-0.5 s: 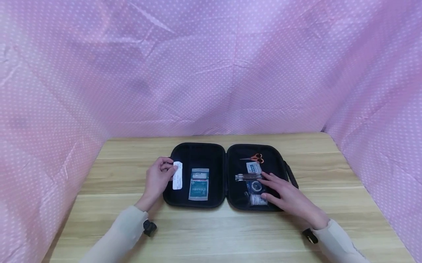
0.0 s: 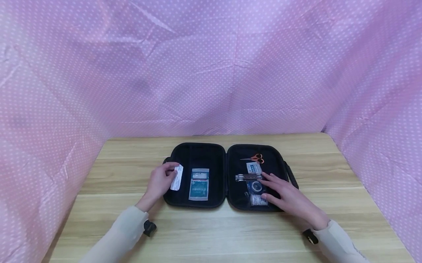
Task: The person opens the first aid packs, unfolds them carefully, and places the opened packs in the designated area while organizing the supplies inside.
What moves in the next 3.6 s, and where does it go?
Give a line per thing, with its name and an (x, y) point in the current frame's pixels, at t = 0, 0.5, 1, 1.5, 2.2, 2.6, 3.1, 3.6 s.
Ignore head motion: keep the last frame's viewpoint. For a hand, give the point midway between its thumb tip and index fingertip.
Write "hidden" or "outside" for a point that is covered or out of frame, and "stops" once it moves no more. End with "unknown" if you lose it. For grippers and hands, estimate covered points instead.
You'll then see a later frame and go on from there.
small white bandage packet: (177, 177) (184, 172) (185, 167) (189, 167) (194, 169) stops
left hand: (174, 170) (178, 165) (180, 161) (185, 162) stops

